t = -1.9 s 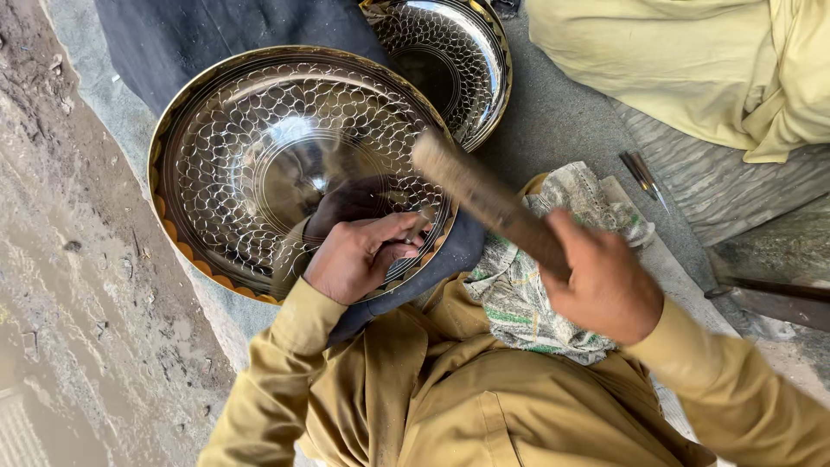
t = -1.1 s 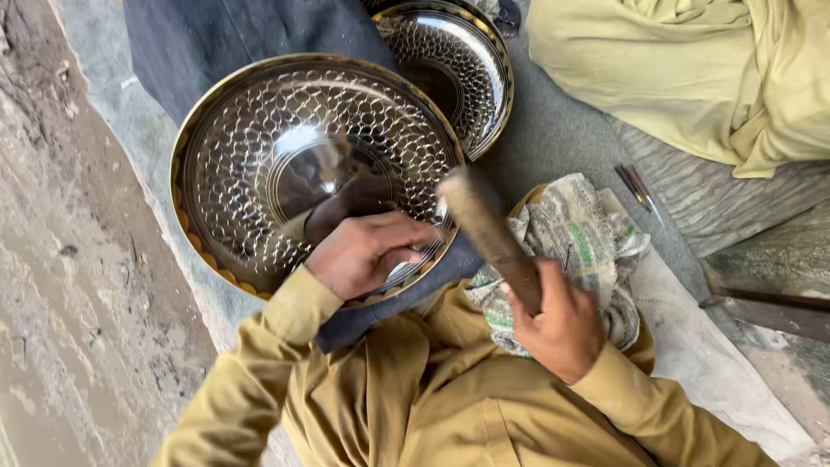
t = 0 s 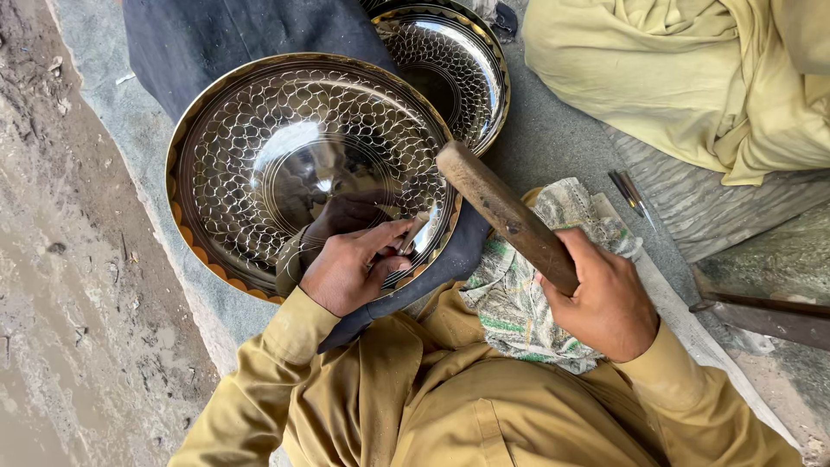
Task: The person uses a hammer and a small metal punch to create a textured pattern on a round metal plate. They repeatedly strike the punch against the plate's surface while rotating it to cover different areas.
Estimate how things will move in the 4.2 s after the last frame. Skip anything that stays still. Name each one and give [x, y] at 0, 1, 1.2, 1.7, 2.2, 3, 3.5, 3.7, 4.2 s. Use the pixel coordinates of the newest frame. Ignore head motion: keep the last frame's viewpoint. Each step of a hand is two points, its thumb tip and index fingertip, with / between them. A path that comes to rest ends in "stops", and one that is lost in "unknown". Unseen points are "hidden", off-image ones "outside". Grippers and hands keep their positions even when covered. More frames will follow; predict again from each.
large patterned round metal plate: [314, 178] [317, 175] [317, 180] [308, 227] [322, 197] [316, 184] stops
wooden stick mallet: [508, 218] [455, 253] [503, 184] [463, 173] [425, 164] [322, 172] [366, 139] [408, 151] [474, 225]
small metal punch: [412, 233] [265, 229] [225, 228] [192, 357] [320, 253] [307, 256] [329, 239] [335, 239] [388, 238]
left hand: [407, 269]/[411, 221] [396, 275]/[411, 261] [283, 258]/[255, 228] [255, 338]/[217, 309] [351, 268]/[316, 237] [348, 259]/[324, 256] [362, 251]/[330, 232] [369, 251]/[343, 238] [386, 258]/[382, 224]
right hand: [542, 278]/[551, 246] [492, 297]/[505, 273] [498, 260]/[521, 237] [460, 243]/[468, 199] [443, 224]/[465, 180] [389, 182]/[348, 163] [408, 149]/[365, 112] [449, 159]/[416, 139] [527, 248]/[508, 204]

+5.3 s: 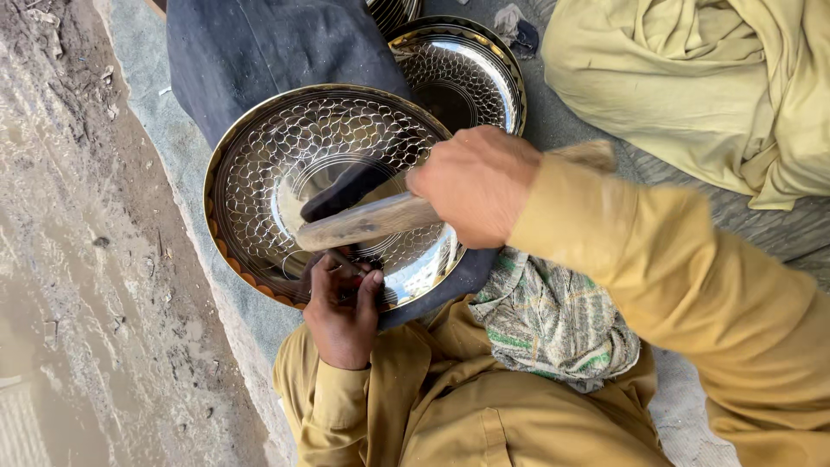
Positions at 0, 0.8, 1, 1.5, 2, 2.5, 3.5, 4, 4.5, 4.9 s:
large patterned round metal plate: [337, 200] [338, 199] [333, 202] [328, 205] [331, 204] [334, 207] [331, 216] [329, 204] stops
wooden stick mallet: [434, 204] [452, 228] [441, 223] [384, 200] [372, 171] [446, 187] [478, 214] [429, 186] [400, 168] [442, 183]
small metal punch: [345, 263] [371, 250] [362, 253] [345, 256] [338, 262] [358, 261] [367, 255] [347, 263] [345, 268] [358, 254]
left hand: [373, 275]/[342, 253] [378, 276]/[366, 240] [377, 274]/[358, 241] [374, 275]/[345, 249] [373, 274]/[335, 262] [381, 271]/[351, 250] [390, 276]/[372, 242] [378, 271]/[340, 258] [378, 268]/[340, 259] [384, 268]/[351, 245]
right hand: [452, 196]/[427, 180] [510, 240]/[485, 203] [495, 232]/[464, 200] [447, 215]/[416, 193] [398, 187]/[370, 157] [459, 198]/[439, 181] [498, 274]/[508, 242] [431, 200]/[415, 184] [386, 202]/[383, 175] [449, 208]/[435, 184]

